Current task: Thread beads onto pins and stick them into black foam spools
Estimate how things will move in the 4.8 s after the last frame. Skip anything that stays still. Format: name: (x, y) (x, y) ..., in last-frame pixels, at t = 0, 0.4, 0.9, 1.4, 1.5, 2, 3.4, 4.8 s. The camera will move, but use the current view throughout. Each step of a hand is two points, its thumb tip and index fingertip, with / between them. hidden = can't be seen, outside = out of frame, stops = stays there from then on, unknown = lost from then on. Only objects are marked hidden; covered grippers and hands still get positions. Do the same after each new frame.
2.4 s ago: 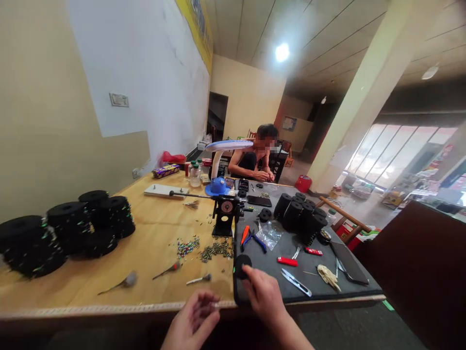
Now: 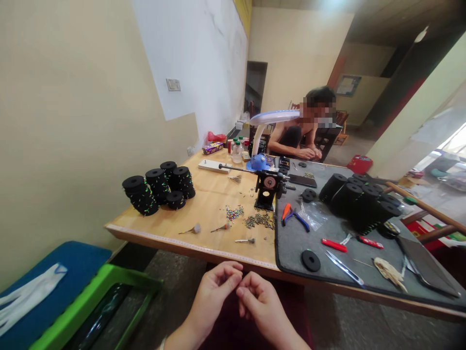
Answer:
bead threader with orange beads: (224, 227) (227, 226) (241, 293) (245, 300) (245, 300) (238, 300) (238, 298) (215, 268)
left hand: (239, 271)/(239, 280) (220, 227)/(226, 221) (246, 300)/(243, 301) (252, 307)/(248, 311) (252, 307)/(248, 311) (251, 306)/(246, 308) (250, 302)/(245, 309) (226, 268)/(228, 272)
right hand: (238, 285)/(243, 294) (259, 279)/(261, 291) (251, 296)/(256, 307) (248, 297)/(253, 308) (247, 298)/(252, 308) (247, 299)/(252, 309) (247, 300)/(250, 311) (255, 314)/(259, 318)

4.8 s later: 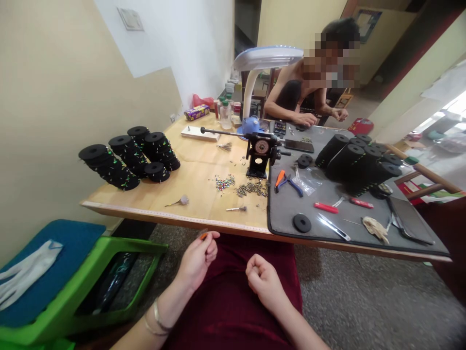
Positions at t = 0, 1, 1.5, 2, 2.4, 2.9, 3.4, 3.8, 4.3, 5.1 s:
bead threader with orange beads: (205, 236) (229, 256) (217, 199) stops
gray bead threader with white stem: (240, 208) (240, 208) (240, 208) (243, 210) (239, 256) (241, 258) (240, 257) (240, 257) (240, 258) (236, 258)
left hand: (216, 235)/(219, 238) (241, 256)/(241, 266) (214, 205)/(216, 202) (239, 212)/(247, 206) (245, 254)/(239, 255) (248, 260)/(240, 263) (247, 259)/(240, 263) (247, 259)/(240, 263) (248, 259)/(243, 260) (244, 259)/(240, 262)
right hand: (246, 271)/(250, 274) (240, 257)/(239, 252) (255, 247)/(257, 256) (259, 248)/(261, 257) (251, 252)/(254, 261) (243, 254)/(248, 262) (244, 254)/(247, 260) (243, 254)/(246, 260) (244, 254)/(248, 261) (241, 261)/(244, 273)

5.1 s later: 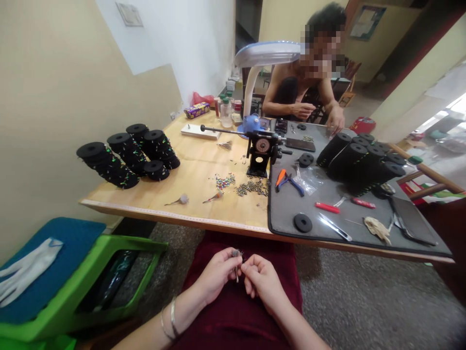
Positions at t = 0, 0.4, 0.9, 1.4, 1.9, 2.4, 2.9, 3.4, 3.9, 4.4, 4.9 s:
right hand: (241, 261)/(244, 273) (242, 260)/(245, 271) (244, 255)/(248, 263) (244, 257)/(248, 265) (244, 258)/(249, 269) (241, 260)/(245, 270) (244, 255)/(248, 262) (250, 251)/(253, 260) (250, 252)/(254, 261) (250, 252)/(254, 261) (243, 259)/(247, 266)

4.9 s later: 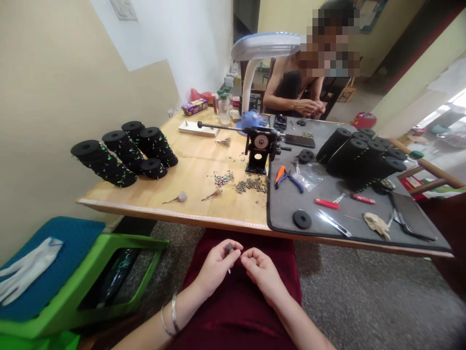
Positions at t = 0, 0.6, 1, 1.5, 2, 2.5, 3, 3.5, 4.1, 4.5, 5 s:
gray bead threader with white stem: (229, 251) (219, 251) (227, 251) (230, 249) (231, 225) (232, 206) stops
left hand: (241, 251)/(241, 252) (232, 250)/(231, 251) (245, 248)/(242, 255) (243, 249)/(242, 257) (237, 212)/(238, 208) (237, 190)/(240, 193) (238, 189)/(240, 193) (240, 191)/(241, 195) (239, 192)/(239, 195) (239, 192)/(241, 194) (241, 184)/(243, 188)
right hand: (242, 256)/(246, 262) (251, 257)/(254, 262) (245, 259)/(249, 268) (242, 251)/(243, 253) (256, 244)/(258, 252) (261, 245)/(261, 253) stops

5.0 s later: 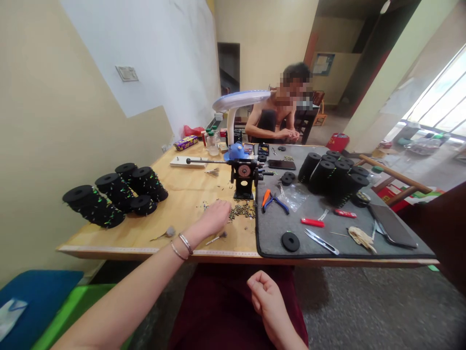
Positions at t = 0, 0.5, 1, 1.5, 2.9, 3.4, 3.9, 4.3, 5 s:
left hand: (228, 212)/(230, 216) (231, 288)/(224, 288) (230, 294)/(223, 294) (229, 293)/(222, 293) (229, 292)/(221, 293) (226, 299)/(228, 299) (227, 287)/(225, 296) (210, 276)/(204, 286) (229, 289)/(230, 299)
right hand: (248, 277)/(252, 287) (235, 297)/(241, 308) (227, 300)/(236, 310) (227, 299)/(235, 309) (227, 298)/(234, 310) (228, 293)/(233, 305) (230, 301)/(231, 312) (246, 291)/(244, 297) (236, 293)/(230, 279)

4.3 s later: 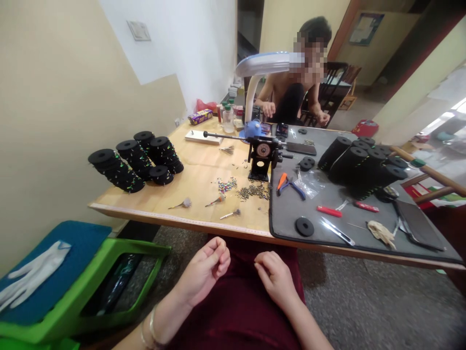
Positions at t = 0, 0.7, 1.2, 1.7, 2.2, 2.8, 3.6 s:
gray bead threader with white stem: (234, 213) (234, 213) (236, 212) (241, 252) (243, 264) (242, 263) (237, 262)
left hand: (228, 247)/(221, 255) (245, 261)/(246, 269) (233, 221)/(235, 214) (244, 255)/(238, 256) (247, 268)/(239, 270) (246, 268)/(241, 272) (246, 261)/(241, 265)
right hand: (258, 264)/(255, 269) (252, 266)/(245, 252) (253, 255)/(257, 265) (254, 255)/(257, 265) (246, 259)/(251, 270) (244, 262)/(245, 270) (244, 265)/(248, 276)

